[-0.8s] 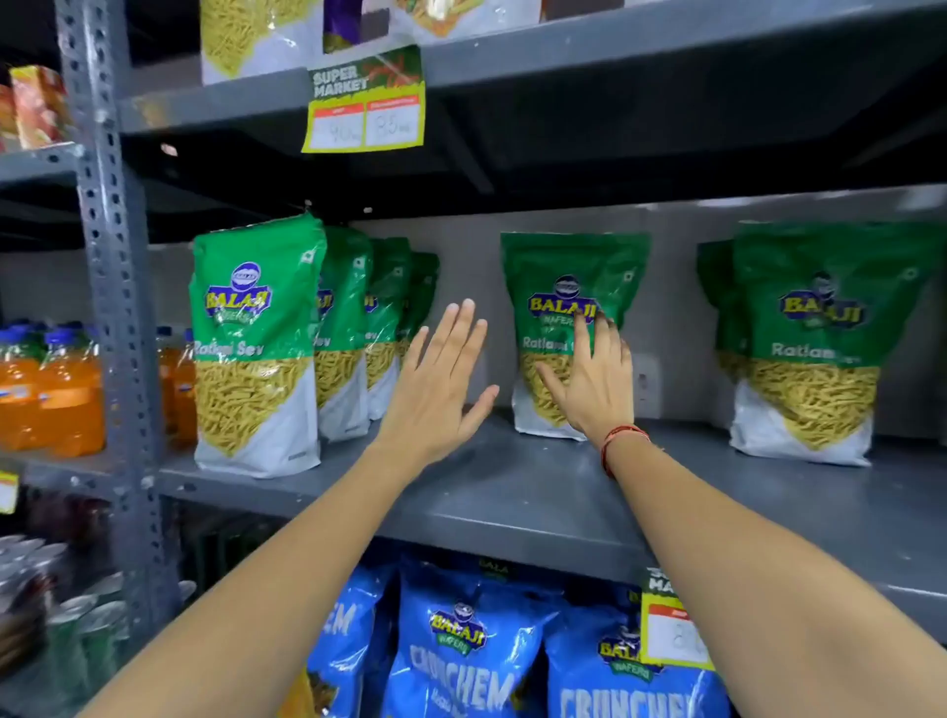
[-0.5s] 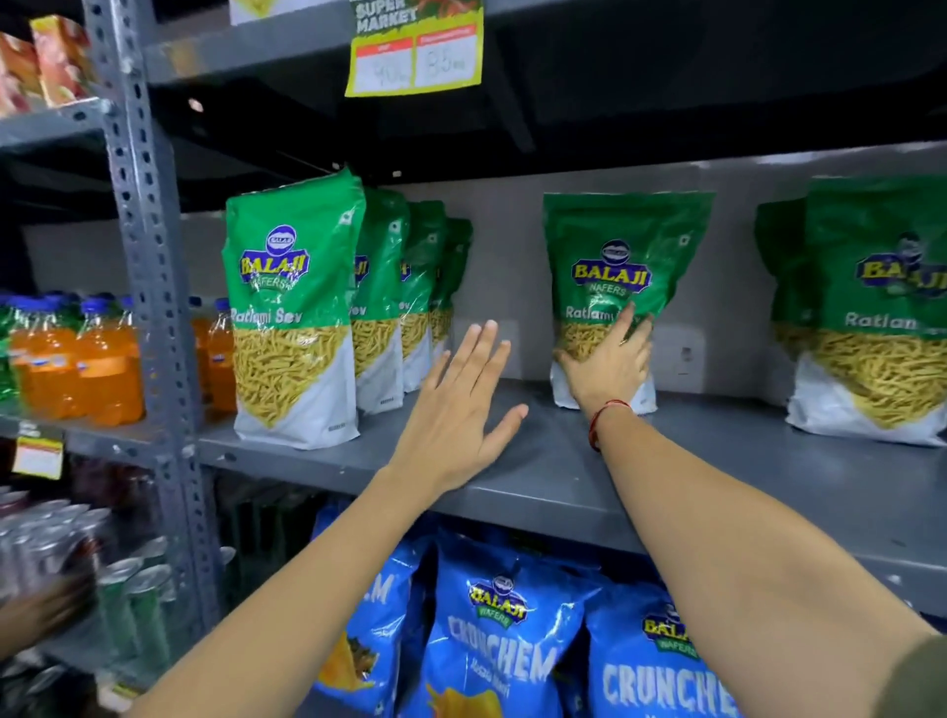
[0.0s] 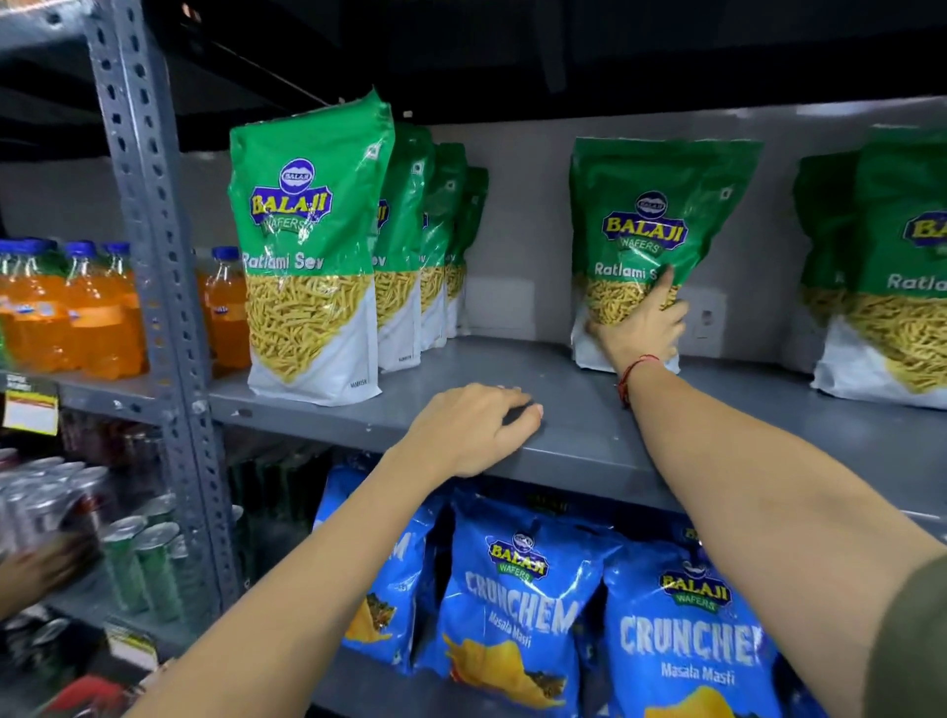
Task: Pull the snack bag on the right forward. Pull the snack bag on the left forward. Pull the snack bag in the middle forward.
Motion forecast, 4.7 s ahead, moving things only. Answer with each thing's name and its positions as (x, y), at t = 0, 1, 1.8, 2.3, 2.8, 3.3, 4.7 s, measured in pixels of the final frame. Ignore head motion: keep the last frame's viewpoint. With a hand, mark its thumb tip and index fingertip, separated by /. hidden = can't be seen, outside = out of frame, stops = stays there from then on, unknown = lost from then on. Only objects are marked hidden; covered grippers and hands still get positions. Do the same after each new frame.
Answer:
green Balaji Ratlami Sev bag: (900, 269) (900, 269) (900, 269) (900, 269) (925, 259) (915, 261) outside
left hand: (539, 403)/(531, 392) (497, 410)/(491, 434) (511, 415)/(511, 396) outside/(932, 446) outside/(932, 517) outside/(933, 510) outside/(944, 528)
right hand: (583, 312)/(671, 271) (562, 346)/(699, 275) (756, 311)/(938, 254) outside (860, 354)/outside (867, 338)/outside outside

